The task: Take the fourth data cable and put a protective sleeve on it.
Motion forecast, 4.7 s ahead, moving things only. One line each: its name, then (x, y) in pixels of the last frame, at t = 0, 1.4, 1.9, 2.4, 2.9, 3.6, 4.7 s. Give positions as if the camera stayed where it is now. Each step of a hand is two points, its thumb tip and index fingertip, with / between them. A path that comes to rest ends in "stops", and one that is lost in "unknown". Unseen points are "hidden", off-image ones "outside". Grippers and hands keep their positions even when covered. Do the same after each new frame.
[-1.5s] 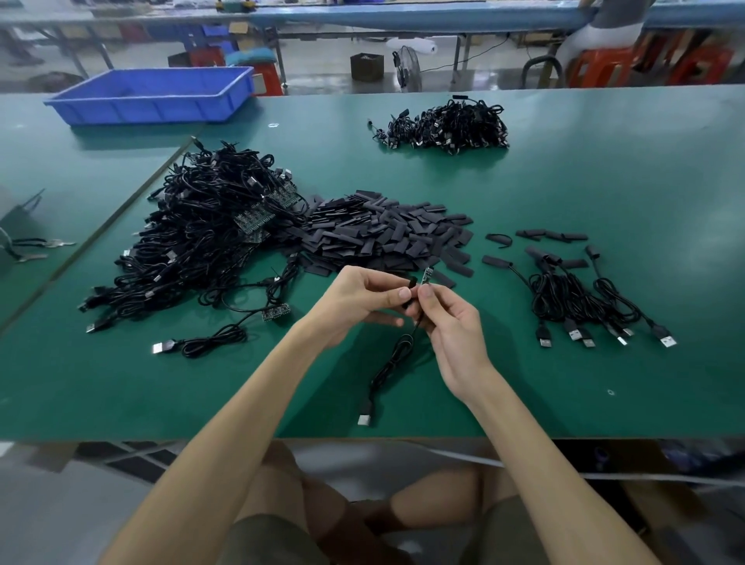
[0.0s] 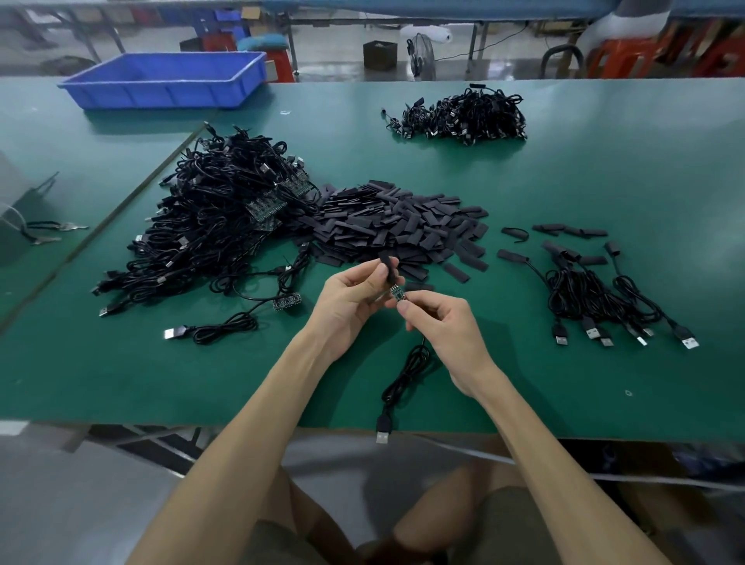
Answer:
black coiled USB cable: (410, 368) (416, 365) (416, 368) (444, 372) stops
left hand: (385, 271)/(397, 265) (387, 270)/(396, 265) (386, 270)/(395, 268) (389, 272)/(398, 269) (395, 273)/(399, 271) stops
right hand: (399, 300)/(388, 302) (419, 289)/(406, 287) (416, 293)/(411, 296) (417, 292)/(410, 296) (417, 292)/(416, 290) stops

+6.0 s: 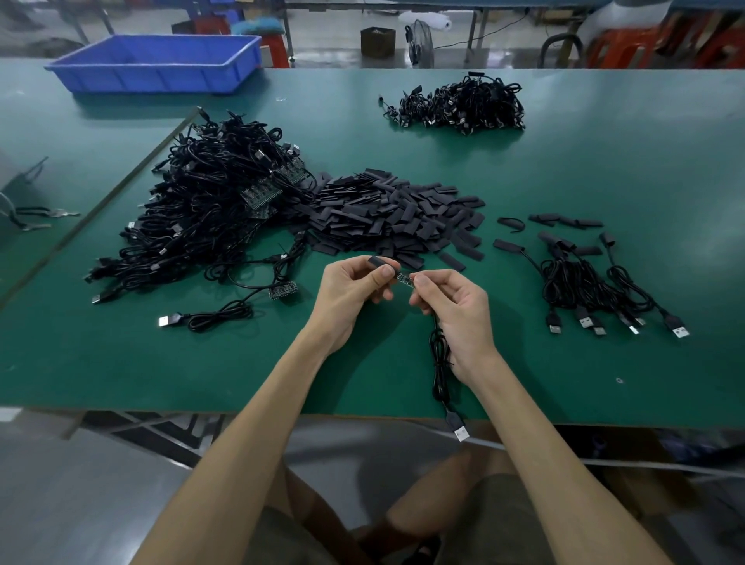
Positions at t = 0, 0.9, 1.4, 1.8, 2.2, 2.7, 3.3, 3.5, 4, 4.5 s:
black coiled USB cable: (441, 361) (442, 357) (435, 358) (435, 358) (439, 358) (439, 360) (438, 356) (429, 346) stops
flat black protective sleeve: (383, 266) (390, 270) (389, 270) (394, 272) (395, 276) (393, 275) (393, 273) (383, 263) (392, 269) (392, 266)
left hand: (393, 268)/(396, 271) (402, 276)/(405, 271) (395, 273)/(400, 273) (404, 281)/(406, 278) (405, 286)/(407, 277) (404, 283)/(406, 278) (403, 281)/(406, 278) (392, 268)/(397, 265) (401, 278)/(403, 276) (399, 272)/(408, 270)

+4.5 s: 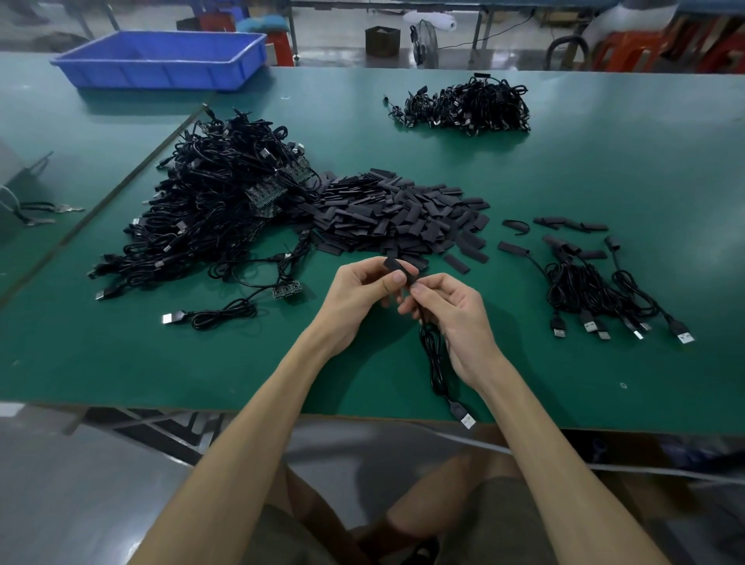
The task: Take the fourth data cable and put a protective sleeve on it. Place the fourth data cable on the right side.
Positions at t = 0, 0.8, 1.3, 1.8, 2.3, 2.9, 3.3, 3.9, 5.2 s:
black coiled USB cable: (436, 353) (436, 354) (432, 349) (429, 329) (454, 297) (548, 309) (555, 311) stops
flat black protective sleeve: (397, 268) (398, 271) (397, 273) (420, 277) hidden hidden hidden (517, 236) (517, 236)
black USB cables joined by circuit boards: (249, 301) (249, 301) (249, 301) (249, 301) (249, 301) (249, 301) (249, 301) (249, 301) (297, 311)
left hand: (404, 274)/(413, 272) (402, 274)/(413, 275) (387, 256)/(408, 272) (414, 269)/(421, 286) (455, 259)/(434, 283) (540, 281)/(523, 290) (534, 282)/(533, 287) (384, 246)/(401, 237) (374, 310)/(371, 310)
right hand: (414, 288)/(411, 293) (412, 290)/(412, 294) (409, 287)/(408, 292) (424, 280)/(422, 279) (440, 278)/(428, 287) (432, 282)/(420, 280) (437, 288)/(420, 284) (415, 288)/(403, 289) (383, 318)/(393, 316)

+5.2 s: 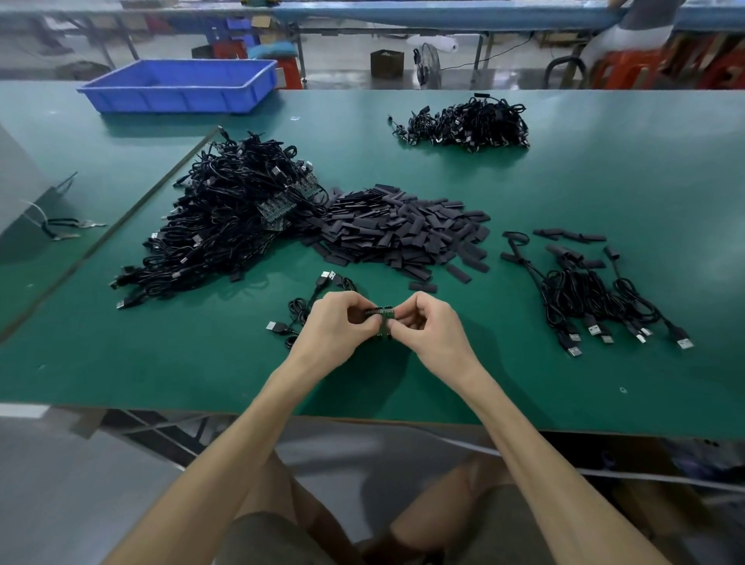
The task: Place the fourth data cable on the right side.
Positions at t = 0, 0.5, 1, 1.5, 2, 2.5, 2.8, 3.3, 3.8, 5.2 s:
black coiled USB cable with circuit board: (332, 294) (349, 294) (367, 294) (392, 326) (413, 343) (413, 350) (409, 368) (407, 372) stops
black USB cables joined by circuit boards: (305, 317) (297, 324) (291, 316) (266, 294) stops
flat black protective sleeve: (423, 287) (423, 287) (423, 287) (423, 287) (423, 287) (419, 283) (388, 278) (394, 287) (383, 301) (381, 308)
left hand: (378, 317)/(375, 316) (346, 319)/(346, 318) (291, 320)/(305, 321) (265, 306)/(263, 301) (402, 282)/(401, 273) (423, 286)/(409, 284) (393, 266)/(390, 276) (387, 286)/(395, 287) (392, 307)/(396, 294) (372, 310)/(382, 298)
right hand: (387, 324)/(397, 322) (414, 295)/(419, 296) (455, 286)/(449, 284) (462, 282)/(457, 273) (461, 278)/(439, 273) (457, 275)/(428, 287) (446, 275)/(418, 291) (426, 280)/(407, 287) (410, 291)/(397, 303) (400, 298)/(400, 312)

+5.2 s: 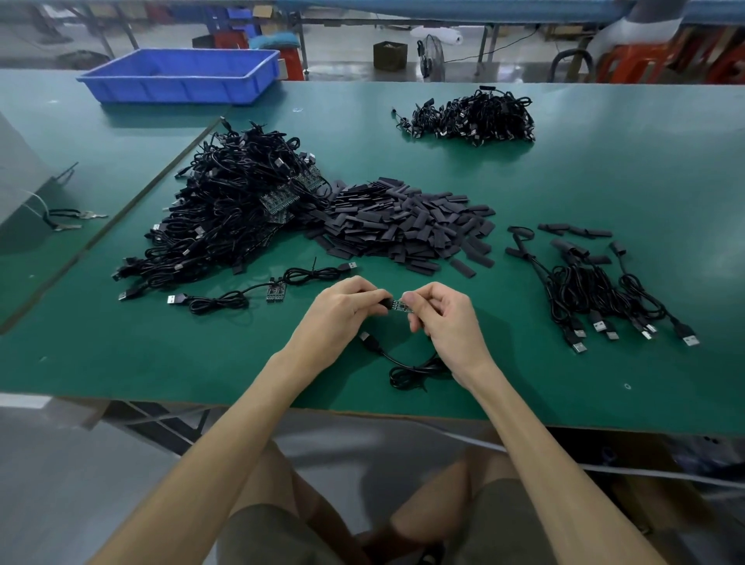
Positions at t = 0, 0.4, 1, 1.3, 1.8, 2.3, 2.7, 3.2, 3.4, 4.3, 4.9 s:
left hand: (376, 305)/(386, 293) (383, 309)/(390, 299) (381, 303)/(387, 292) (382, 306)/(387, 295) (380, 308)/(387, 297) (386, 309)/(392, 293) (387, 312)/(395, 301) (388, 312)/(393, 299) (386, 309)/(392, 302) (386, 306)/(389, 298) (393, 316)/(393, 299)
right hand: (405, 293)/(405, 307) (400, 293)/(400, 303) (406, 302)/(399, 299) (405, 302)/(399, 297) (403, 301)/(397, 295) (405, 301)/(397, 292) (401, 303)/(394, 291) stops

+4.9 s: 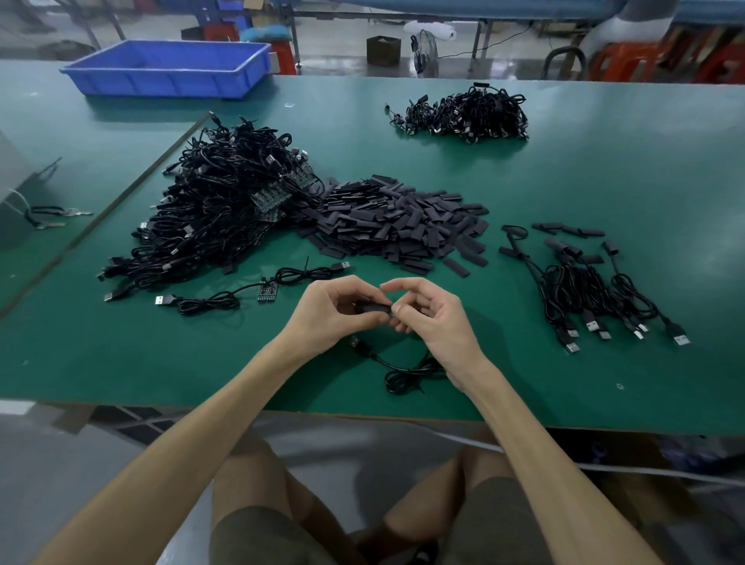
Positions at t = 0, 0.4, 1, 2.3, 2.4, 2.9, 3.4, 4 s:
left hand: (386, 318)/(386, 301) (381, 312)/(382, 299) (375, 307)/(375, 289) (376, 307)/(377, 292) (377, 308)/(378, 292) (377, 308)/(378, 292) (379, 315)/(382, 296) (371, 299)/(377, 310)
right hand: (395, 308)/(383, 289) (392, 309)/(380, 290) (396, 298)/(391, 290) (393, 310)/(392, 306) (393, 311)/(390, 307) (390, 309)/(390, 296) stops

